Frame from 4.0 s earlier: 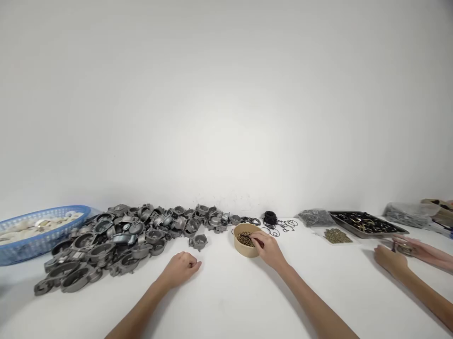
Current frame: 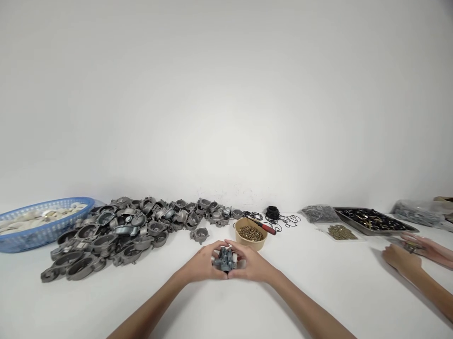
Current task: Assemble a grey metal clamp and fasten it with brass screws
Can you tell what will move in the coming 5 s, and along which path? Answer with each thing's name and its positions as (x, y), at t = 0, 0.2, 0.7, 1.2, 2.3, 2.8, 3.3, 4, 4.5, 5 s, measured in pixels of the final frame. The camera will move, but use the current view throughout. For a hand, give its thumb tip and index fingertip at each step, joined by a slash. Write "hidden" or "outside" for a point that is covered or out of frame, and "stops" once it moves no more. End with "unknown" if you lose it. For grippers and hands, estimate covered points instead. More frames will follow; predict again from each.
grey metal clamp body with white insert: (226, 260) (225, 261) (225, 264) (231, 264) (228, 269) (228, 265) (231, 265) (234, 268) stops
grey metal clamp cover: (200, 235) (200, 235) (200, 235) (200, 236) (231, 243) (241, 230) (239, 237) (234, 253) (233, 259) (235, 259)
left hand: (227, 278)/(231, 245) (222, 275)/(227, 247) (221, 268)/(224, 251) (199, 239)/(198, 237) (230, 254)/(224, 252) (234, 279)/(229, 254) (221, 268)/(233, 250) (223, 260)/(232, 255) (224, 261)/(232, 252) (223, 263)/(231, 252)
right hand: (229, 279)/(225, 239) (228, 280)/(223, 244) (229, 281)/(223, 247) (229, 280)/(227, 246) (234, 254)/(234, 232) (244, 238)/(245, 222) (244, 243)/(241, 228) (244, 249)/(234, 240) (244, 251)/(234, 249) (244, 244)/(234, 247)

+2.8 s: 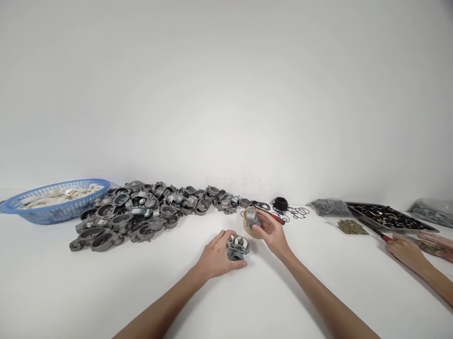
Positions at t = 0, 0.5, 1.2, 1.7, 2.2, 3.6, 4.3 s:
grey metal clamp cover: (251, 218) (248, 224) (244, 239) (243, 244) stops
left hand: (242, 262)/(238, 239) (229, 251)/(241, 235) (232, 244)/(240, 240) (233, 244)/(240, 238) (232, 247)/(240, 237) (230, 254)/(240, 230) (231, 253)/(240, 231)
right hand: (254, 225)/(255, 210) (254, 230)/(250, 216) (254, 236)/(243, 227) (253, 238)/(243, 234) (254, 231)/(244, 233) (255, 233)/(257, 233) (255, 235)/(261, 237)

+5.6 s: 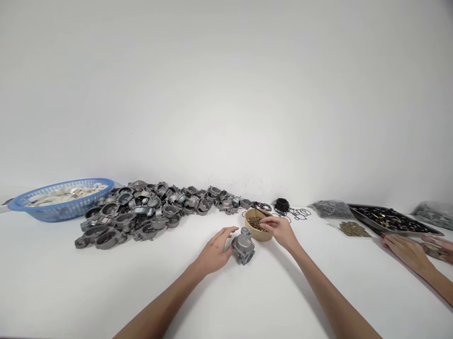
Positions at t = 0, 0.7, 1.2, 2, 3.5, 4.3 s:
red-handled screwdriver: (273, 218) (273, 218) (273, 218) (273, 218) (273, 218) (274, 206)
small brass screw: (260, 223) (242, 240) (235, 238) (236, 241) hidden hidden
small brass screw: hidden (244, 241) (256, 228) (253, 236) (253, 244) hidden
left hand: (231, 245)/(239, 229) (242, 243)/(244, 238) (235, 240)/(238, 236) (235, 242)/(239, 242) (248, 259)/(247, 236) (241, 261)/(239, 236)
right hand: (260, 224)/(260, 223) (245, 242)/(244, 242) (260, 229)/(259, 227) (260, 237)/(257, 239) (255, 244)/(254, 248) (278, 207)/(272, 205)

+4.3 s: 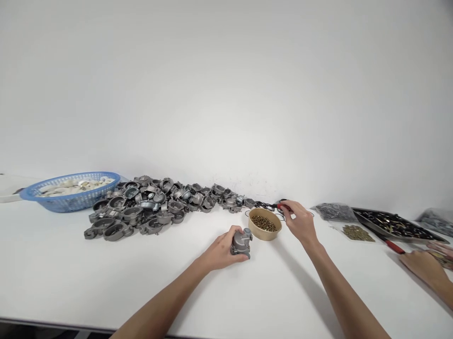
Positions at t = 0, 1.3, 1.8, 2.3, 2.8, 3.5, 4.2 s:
red-handled screwdriver: (280, 206) (257, 218) (255, 220) (254, 216) (255, 215) (257, 208) (246, 215)
right hand: (284, 207)/(278, 205) (261, 204)/(258, 212) (257, 208)/(249, 208) (257, 215)/(245, 204) (257, 216)/(247, 204) (259, 208)/(255, 194) (247, 215)/(242, 202)

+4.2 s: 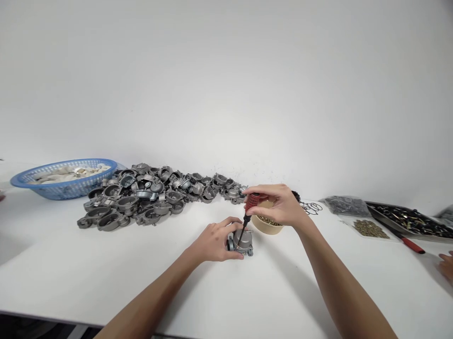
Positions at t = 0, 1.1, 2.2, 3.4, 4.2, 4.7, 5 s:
grey metal clamp body with white insert: (241, 244) (242, 241) (228, 234) (227, 234) stops
grey metal clamp cover: (243, 239) (244, 236) (235, 235) (233, 235) stops
red-handled screwdriver: (248, 213) (246, 213) (265, 221) (264, 224) stops
left hand: (243, 258)/(247, 230) (246, 259)/(244, 220) (236, 250)/(232, 224) (234, 251)/(229, 228) (232, 246)/(229, 227) (230, 242)/(228, 225) (228, 240)/(228, 224)
right hand: (249, 212)/(243, 196) (252, 211)/(240, 197) (272, 220)/(271, 219) (271, 222)/(268, 220) (271, 221)/(267, 223) (270, 224)/(268, 225) (269, 221)/(272, 229)

